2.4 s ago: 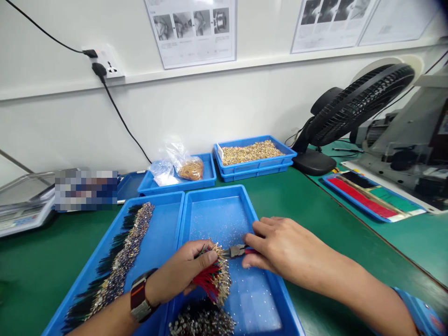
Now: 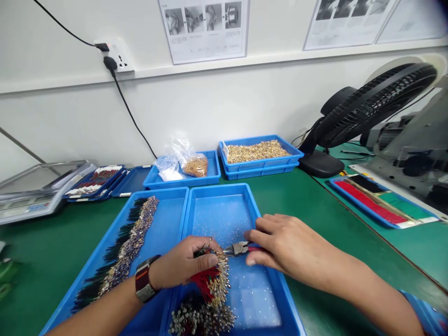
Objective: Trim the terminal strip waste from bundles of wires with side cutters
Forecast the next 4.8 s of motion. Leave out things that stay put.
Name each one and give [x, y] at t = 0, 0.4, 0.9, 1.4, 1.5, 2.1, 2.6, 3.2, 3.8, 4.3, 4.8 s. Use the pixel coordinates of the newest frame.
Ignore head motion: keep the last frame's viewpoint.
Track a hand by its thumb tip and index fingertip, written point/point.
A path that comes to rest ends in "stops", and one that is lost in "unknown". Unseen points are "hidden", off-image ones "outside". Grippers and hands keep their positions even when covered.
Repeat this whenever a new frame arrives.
red-handled side cutters: [249, 247] [248, 251] [249, 255] [247, 264] [247, 265] [246, 264] [245, 268] [244, 261] [245, 249] [246, 255] [246, 261]
bundle of red wires with terminals: [211, 277] [211, 279] [211, 281] [204, 309] [203, 309] [206, 303] [201, 318] [203, 302] [200, 295] [172, 254] [174, 249]
left hand: [220, 257]/[218, 262] [221, 261]/[219, 266] [222, 263]/[223, 265] [221, 288]/[227, 294] [220, 288]/[227, 296] [224, 284]/[227, 293] [219, 314]/[232, 313] [220, 277]/[212, 291] [213, 273]/[221, 287] [182, 225]/[191, 241] [183, 222]/[191, 233]
right hand: [245, 261]/[255, 247] [243, 266]/[253, 251] [246, 268]/[258, 256] [243, 280]/[254, 264] [243, 280]/[253, 264] [244, 281]/[257, 268] [242, 284]/[251, 267] [240, 276]/[246, 259] [241, 263]/[253, 253] [242, 261]/[250, 259] [244, 263]/[252, 263]

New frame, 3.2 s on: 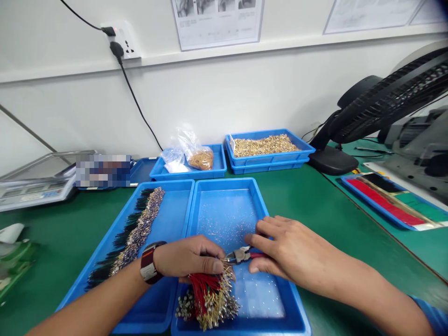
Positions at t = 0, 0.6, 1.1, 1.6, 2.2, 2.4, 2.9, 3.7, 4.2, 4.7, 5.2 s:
red-handled side cutters: [251, 254] [252, 242] [252, 248] [253, 254] [252, 251] [253, 251] [259, 236] [255, 234] [252, 235] [255, 237] [250, 238]
bundle of red wires with terminals: [209, 290] [207, 284] [179, 243] [181, 239] [184, 239] [184, 237] [203, 233] [213, 234] stops
left hand: [227, 268]/[218, 281] [220, 264]/[227, 278] [189, 216]/[198, 232] [190, 213]/[198, 224] [191, 215]/[200, 224] [192, 213]/[202, 223] [204, 212]/[212, 223] [212, 222]/[212, 229] [213, 222]/[212, 229] [206, 223]/[206, 229] [212, 223]/[211, 229]
right hand: [247, 268]/[253, 252] [248, 256]/[260, 247] [249, 254]/[256, 252] [250, 256]/[258, 256] [248, 255]/[257, 255] [248, 255]/[257, 255] [256, 247]/[256, 237] [248, 243]/[253, 223] [248, 245]/[258, 235] [249, 247]/[253, 227] [245, 247]/[254, 233]

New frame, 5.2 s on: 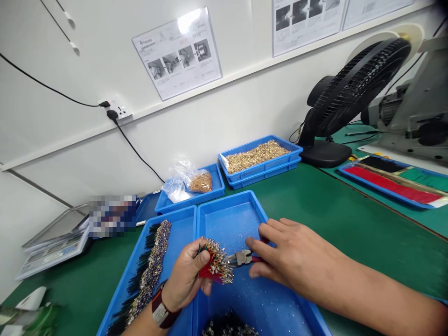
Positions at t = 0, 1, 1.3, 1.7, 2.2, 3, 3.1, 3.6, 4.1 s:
red-handled side cutters: [252, 258] [252, 260] [253, 262] [256, 254] [257, 262] [258, 266] stops
bundle of red wires with terminals: [215, 261] [215, 263] [216, 265] [196, 267] [186, 255] [186, 253] [181, 264] [177, 279] [177, 290]
left hand: [211, 250]/[215, 255] [211, 251]/[216, 259] [212, 252]/[217, 258] [192, 244]/[198, 254] [189, 237]/[191, 246] [188, 236]/[191, 246] [188, 242]/[189, 258] [185, 251]/[187, 268] [188, 250]/[184, 276]
right hand: [250, 268]/[254, 251] [249, 272]/[255, 254] [252, 273]/[263, 263] [253, 260]/[263, 257] [257, 266]/[263, 265] [257, 269]/[264, 268] stops

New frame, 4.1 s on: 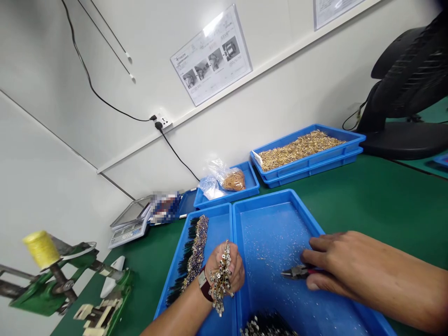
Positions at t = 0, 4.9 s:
red-handled side cutters: [308, 272] outside
left hand: [228, 243]/[225, 266] [199, 270]/[207, 246]

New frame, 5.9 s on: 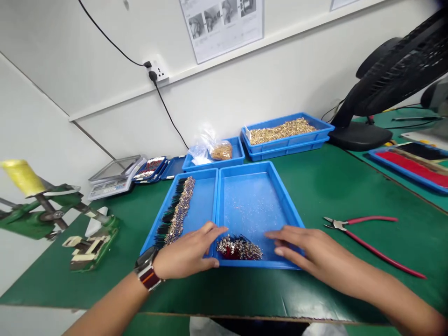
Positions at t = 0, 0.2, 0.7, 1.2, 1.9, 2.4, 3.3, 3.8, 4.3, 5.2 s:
bundle of red, green and black wires with terminals: [239, 248] [239, 248] [240, 248] [245, 235] [242, 206] [238, 204] [226, 187] [226, 187] [232, 175] [240, 215]
small bunch of red wires with terminals: hidden hidden hidden hidden hidden hidden [244, 201] [237, 183] stops
left hand: [216, 262]/[229, 231] [216, 254]/[233, 232] [228, 256]/[239, 234] [242, 241]/[248, 232] [247, 212]/[246, 204] [242, 205]/[239, 205] [225, 186]/[228, 185] [227, 177]/[231, 179] [230, 181]/[232, 169] [255, 229]/[250, 232]
right hand: [278, 252]/[265, 239] [264, 257]/[252, 239] [259, 258]/[252, 245] [252, 242]/[255, 239] [246, 212]/[251, 211] [246, 205]/[241, 197] [244, 210]/[242, 211] [237, 194]/[228, 178] [227, 181]/[224, 192] [226, 221]/[235, 220]

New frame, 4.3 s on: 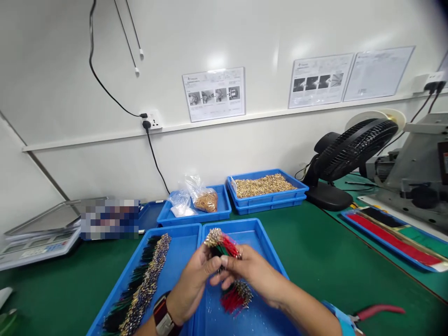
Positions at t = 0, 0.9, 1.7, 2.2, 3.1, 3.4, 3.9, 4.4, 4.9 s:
bundle of red, green and black wires with terminals: [222, 245] [234, 319] [230, 290] [230, 292] [223, 288] [221, 289] [222, 277] [222, 280] [218, 273]
left hand: [220, 254]/[221, 231] outside [239, 312]/[236, 330] [249, 304]/outside [246, 289]/[245, 309] [244, 286]/[241, 308] [238, 286]/[244, 295] [241, 282]/[246, 304] [234, 278]/[241, 298]
right hand: [216, 255]/[210, 266] [212, 329]/[224, 322] [229, 270]/[213, 254] [223, 293]/[210, 274] [225, 282]/[210, 271] [228, 285]/[209, 272] [232, 272]/[213, 248] [230, 264]/[216, 251] [231, 264]/[219, 248]

